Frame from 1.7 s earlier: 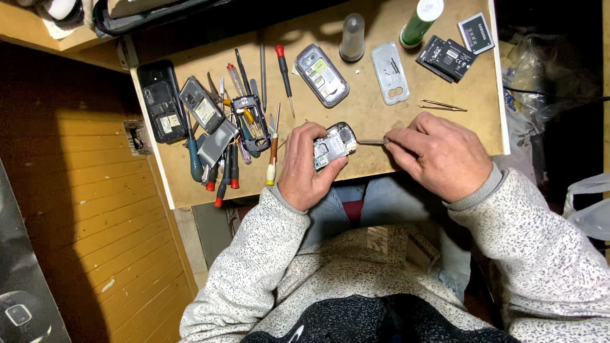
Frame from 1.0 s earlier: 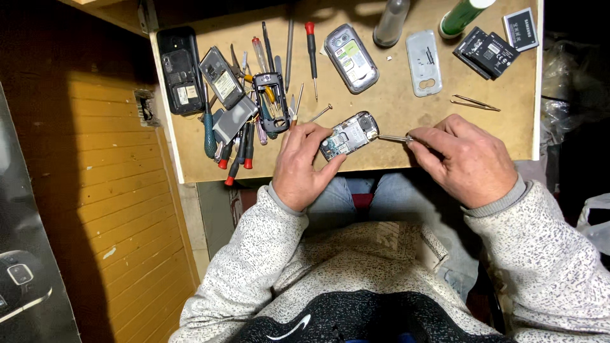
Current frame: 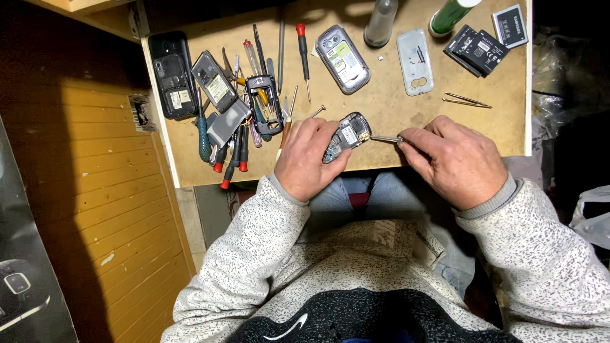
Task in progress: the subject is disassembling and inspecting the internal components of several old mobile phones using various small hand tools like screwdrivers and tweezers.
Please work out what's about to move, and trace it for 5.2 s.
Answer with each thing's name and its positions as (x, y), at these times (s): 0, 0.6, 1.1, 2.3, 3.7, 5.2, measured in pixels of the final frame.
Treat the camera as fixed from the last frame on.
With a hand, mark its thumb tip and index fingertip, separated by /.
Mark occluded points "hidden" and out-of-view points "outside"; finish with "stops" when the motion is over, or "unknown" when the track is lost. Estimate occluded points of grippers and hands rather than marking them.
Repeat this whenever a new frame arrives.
opened phone with exposed circuit board: (346, 136) (342, 137) (340, 129) (333, 126) (351, 139) (348, 144)
clear-handled screwdriver with red cap: (398, 140) (397, 141) (409, 131) (413, 124) stops
left hand: (352, 153)/(341, 127) (350, 152)/(331, 133) (337, 141)/(327, 129) (331, 126)/(330, 129) (355, 165)/(348, 114) (347, 164)/(342, 102)
right hand: (403, 147)/(405, 138) (402, 147)/(401, 138) (412, 130)/(410, 119) (355, 153)/(349, 129) (356, 173)/(365, 143) (352, 165)/(364, 135)

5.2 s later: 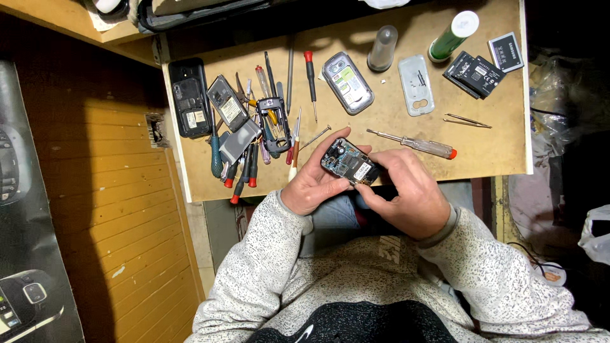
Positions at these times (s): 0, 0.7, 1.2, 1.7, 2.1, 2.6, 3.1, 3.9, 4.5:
left hand: (350, 181)/(345, 123) (352, 184)/(348, 133) (353, 185)/(351, 135) (354, 184)/(350, 134) (355, 185)/(351, 132) (355, 185)/(351, 132) (356, 189)/(351, 131) (353, 186)/(349, 132) (358, 171)/(347, 126)
right hand: (354, 182)/(366, 154) (360, 184)/(366, 154) (363, 188)/(368, 156) (366, 188)/(370, 157) (365, 193)/(370, 162) (365, 192)/(370, 160) (361, 191)/(365, 161) (363, 189)/(369, 162) (354, 174)/(353, 164)

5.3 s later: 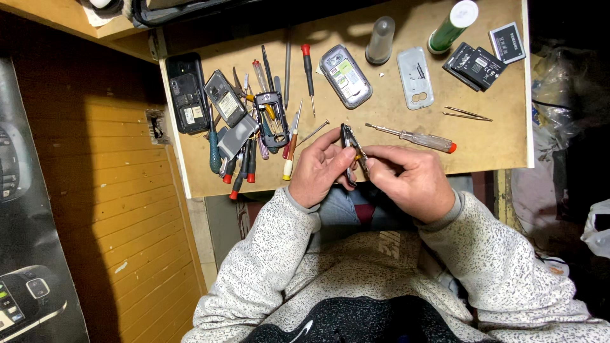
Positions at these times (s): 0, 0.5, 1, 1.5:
left hand: (351, 151)/(346, 130) (349, 151)/(346, 129) (358, 179)/(347, 124) (360, 186)/(354, 135)
right hand: (370, 163)/(362, 150) (371, 163)/(363, 152) (356, 175)/(354, 138) (352, 176)/(350, 143)

